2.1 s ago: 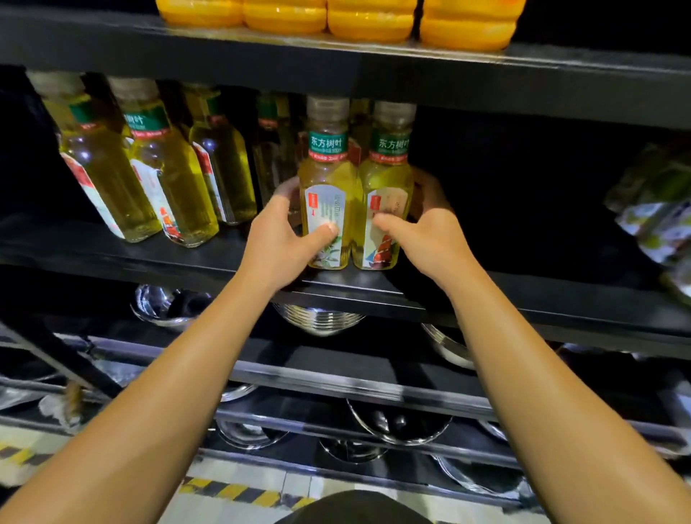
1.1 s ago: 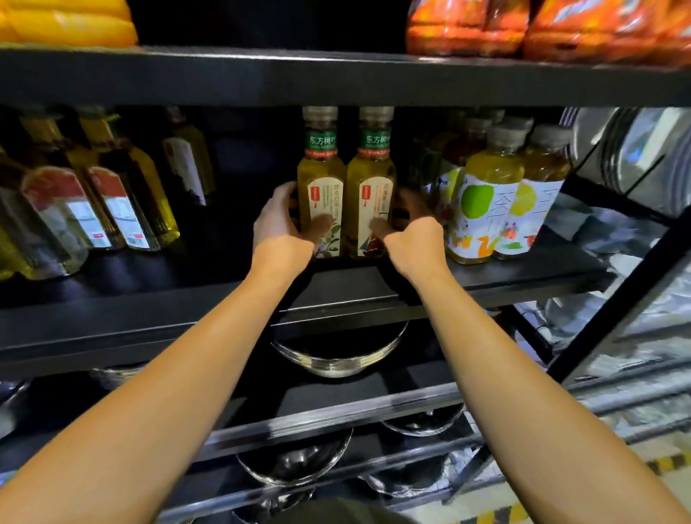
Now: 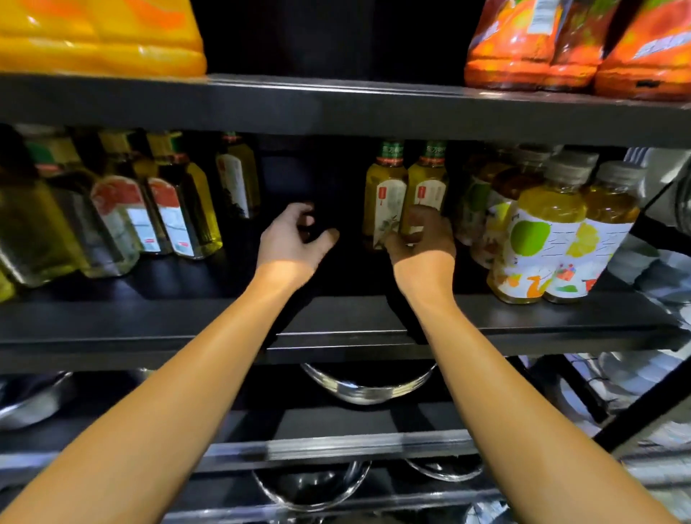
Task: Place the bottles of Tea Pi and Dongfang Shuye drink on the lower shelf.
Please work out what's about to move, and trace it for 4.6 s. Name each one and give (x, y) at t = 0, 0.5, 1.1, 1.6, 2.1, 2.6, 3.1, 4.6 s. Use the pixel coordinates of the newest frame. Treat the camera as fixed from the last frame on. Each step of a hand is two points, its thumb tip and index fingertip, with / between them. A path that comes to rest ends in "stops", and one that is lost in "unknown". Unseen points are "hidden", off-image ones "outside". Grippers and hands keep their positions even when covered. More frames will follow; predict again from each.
Dongfang Shuye tea bottle with dark fern label: (81, 208) (81, 208) (85, 206) (106, 227) (115, 238) (303, 240) (382, 226) (396, 209)
Dongfang Shuye tea bottle with butterfly label: (184, 200) (182, 201) (211, 223) (227, 232) (210, 236) (414, 241) (444, 225) (438, 219)
left hand: (333, 231)/(311, 207) (59, 253)/(8, 240) (127, 219)/(62, 203) (108, 259)/(85, 213) (112, 270)/(78, 218) (298, 263)/(280, 246) (393, 242)/(366, 212) (336, 236)/(304, 204)
right hand: (389, 234)/(405, 216) (154, 201)/(191, 188) (165, 241)/(220, 194) (186, 261)/(243, 226) (194, 266)/(221, 244) (410, 262)/(431, 243) (447, 249)/(463, 236) (393, 253)/(413, 254)

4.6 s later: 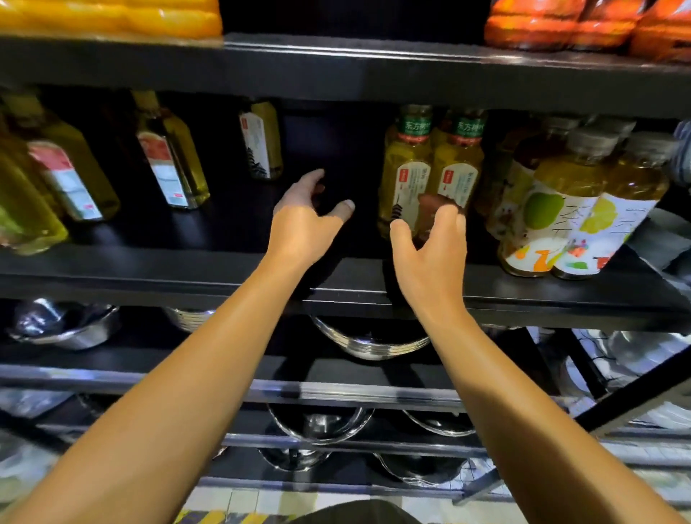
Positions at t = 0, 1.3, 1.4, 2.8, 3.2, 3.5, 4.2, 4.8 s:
Dongfang Shuye tea bottle with green floral label: (171, 154) (161, 143) (161, 141) (226, 190) (273, 197) (379, 206) (410, 199) (408, 196)
Dongfang Shuye tea bottle with dark fern label: (260, 138) (262, 124) (263, 124) (319, 198) (362, 208) (449, 213) (469, 203) (465, 199)
left hand: (347, 199)/(319, 166) (191, 170)/(168, 171) (191, 170)/(167, 170) (227, 210)/(201, 162) (277, 223)/(253, 168) (383, 231)/(362, 168) (415, 219)/(384, 163) (411, 217)/(381, 160)
right hand: (399, 218)/(419, 221) (243, 135)/(283, 135) (245, 130)/(281, 130) (308, 215)/(330, 214) (351, 228)/(379, 224) (438, 234)/(462, 227) (455, 216)/(479, 227) (448, 220)/(475, 226)

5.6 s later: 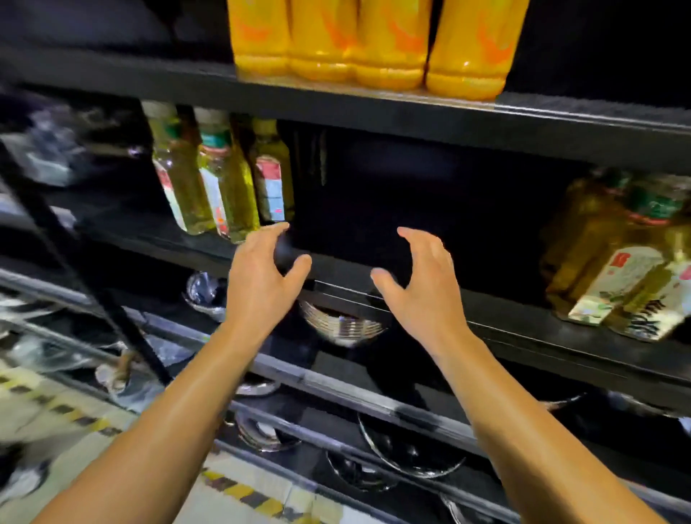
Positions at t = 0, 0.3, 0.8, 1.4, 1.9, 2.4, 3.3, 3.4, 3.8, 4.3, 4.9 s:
Dongfang Shuye tea bottle with red picture label: (226, 182) (226, 182) (238, 181) (247, 187) (315, 199) (319, 199) (388, 211) (409, 212) (459, 202) (476, 191) (492, 190)
Dongfang Shuye tea bottle with red picture label: (271, 175) (271, 175) (280, 169) (332, 195) (388, 208) (382, 207) (430, 218) (453, 221) (505, 210) (521, 200) (534, 199)
left hand: (304, 256)/(284, 224) (212, 213)/(183, 186) (239, 210)/(214, 182) (250, 217)/(229, 190) (311, 233)/(293, 198) (313, 236)/(294, 200) (374, 242)/(358, 228) (395, 245)/(381, 231) (455, 233)/(434, 205) (474, 226)/(454, 202) (490, 221)/(470, 194)
right hand: (376, 267)/(400, 224) (279, 211)/(305, 182) (263, 169)/(276, 153) (317, 204)/(341, 182) (364, 234)/(392, 238) (381, 239)/(401, 233) (421, 235)/(440, 236) (446, 240)/(472, 229) (495, 223)/(529, 213) (489, 232)/(545, 217) (491, 238)/(531, 222)

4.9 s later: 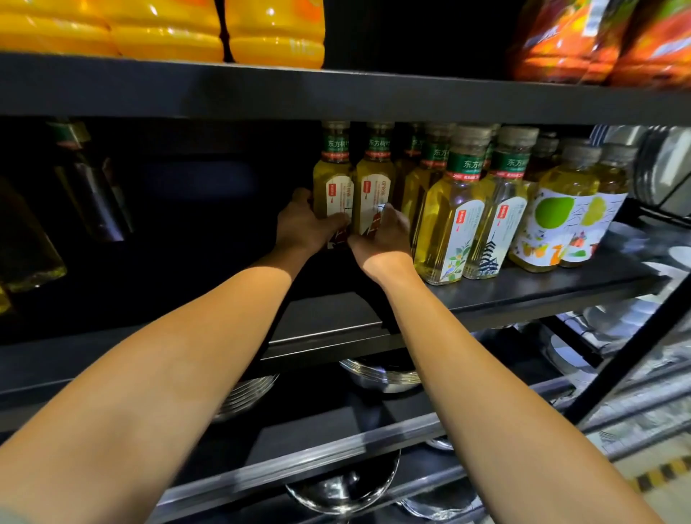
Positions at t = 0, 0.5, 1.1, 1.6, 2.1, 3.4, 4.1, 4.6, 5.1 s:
Dongfang Shuye tea bottle with red picture label: (334, 189) (348, 204) (348, 204) (348, 204) (348, 204) (348, 204) hidden hidden hidden
Dongfang Shuye tea bottle with red picture label: outside outside outside outside outside (250, 240) (326, 225) (336, 219) (342, 214)
Dongfang Shuye tea bottle with butterfly label: outside outside outside outside (74, 251) (326, 234) (375, 220) (386, 212) (389, 207)
left hand: (346, 216)/(318, 196) (118, 273)/(105, 249) outside outside outside (253, 258)/(221, 204) (327, 239)/(307, 201) (338, 241)/(306, 209) (343, 227)/(313, 198)
right hand: (354, 232)/(381, 207) (194, 254)/(216, 216) outside outside (57, 261)/(77, 205) (336, 236)/(345, 221) (391, 229)/(396, 237) (384, 248)/(400, 248) (380, 250)/(390, 238)

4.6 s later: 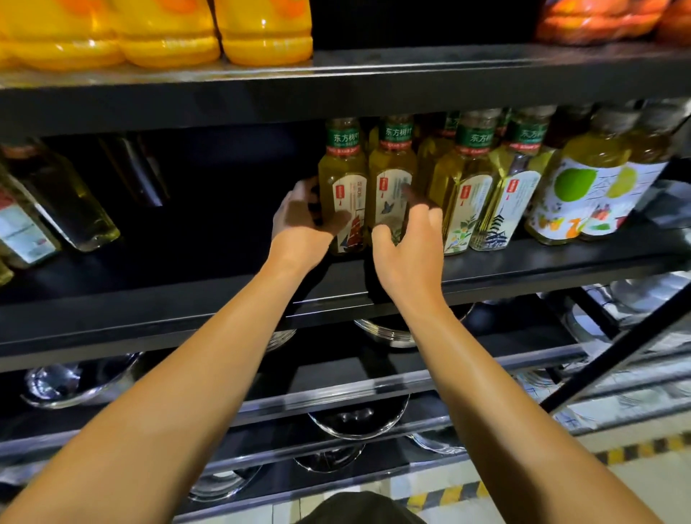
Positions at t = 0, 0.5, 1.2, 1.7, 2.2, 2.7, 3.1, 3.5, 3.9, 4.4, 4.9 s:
Dongfang Shuye tea bottle with green floral label: outside outside outside outside outside (125, 231) (174, 224) (174, 226) (150, 223) (147, 226) (151, 229)
Dongfang Shuye tea bottle with butterfly label: (65, 198) (65, 198) (65, 198) (57, 188) (64, 207) (172, 224) (225, 223) stops
left hand: (345, 213)/(317, 181) (352, 199)/(324, 169) (77, 272)/(60, 263) outside outside (102, 255)/(76, 226) (178, 253)/(143, 224) (148, 271)/(138, 228) (179, 255)/(124, 215) (145, 245)/(134, 213) (166, 250)/(125, 218)
right hand: (385, 223)/(400, 224) (384, 223)/(396, 211) (168, 239)/(175, 213) outside/(65, 153) (11, 210)/(50, 169) (139, 237)/(166, 204) (201, 238)/(231, 223) (203, 236)/(231, 220) (204, 236)/(234, 222) stops

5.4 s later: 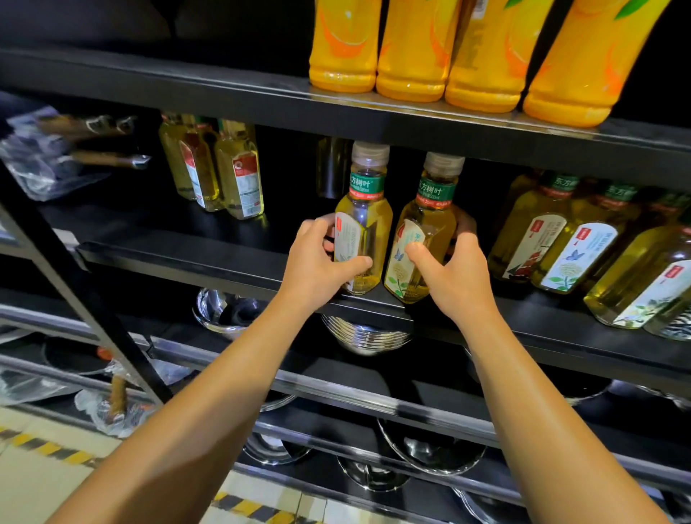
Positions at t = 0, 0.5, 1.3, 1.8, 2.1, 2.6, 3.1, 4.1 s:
Dongfang Shuye tea bottle with green floral label: (362, 225) (368, 223) (484, 248) (531, 251) (532, 251) (542, 254) stops
Dongfang Shuye tea bottle with butterfly label: (421, 234) (423, 234) (551, 258) (603, 263) (606, 262) (612, 260) hidden hidden
Dongfang Shuye tea bottle with red and white label: (201, 165) (201, 165) (201, 165) (201, 165) (201, 165) (201, 165) (201, 165) (266, 185)
Dongfang Shuye tea bottle with red and white label: (240, 171) (240, 171) (240, 171) (240, 171) (240, 171) (240, 171) (240, 171) (308, 193)
left hand: (368, 258)/(343, 219) (366, 246)/(351, 206) (493, 270)/(463, 253) (552, 271)/(516, 255) (553, 267)/(514, 258) (415, 260)/(395, 228) (205, 209)/(180, 200) (244, 196)/(243, 170)
right hand: (412, 240)/(437, 235) (413, 241)/(439, 232) (560, 266)/(568, 258) (622, 271)/(640, 256) (629, 269)/(652, 255) (443, 278)/(463, 249) (263, 213)/(292, 184) (298, 197)/(324, 173)

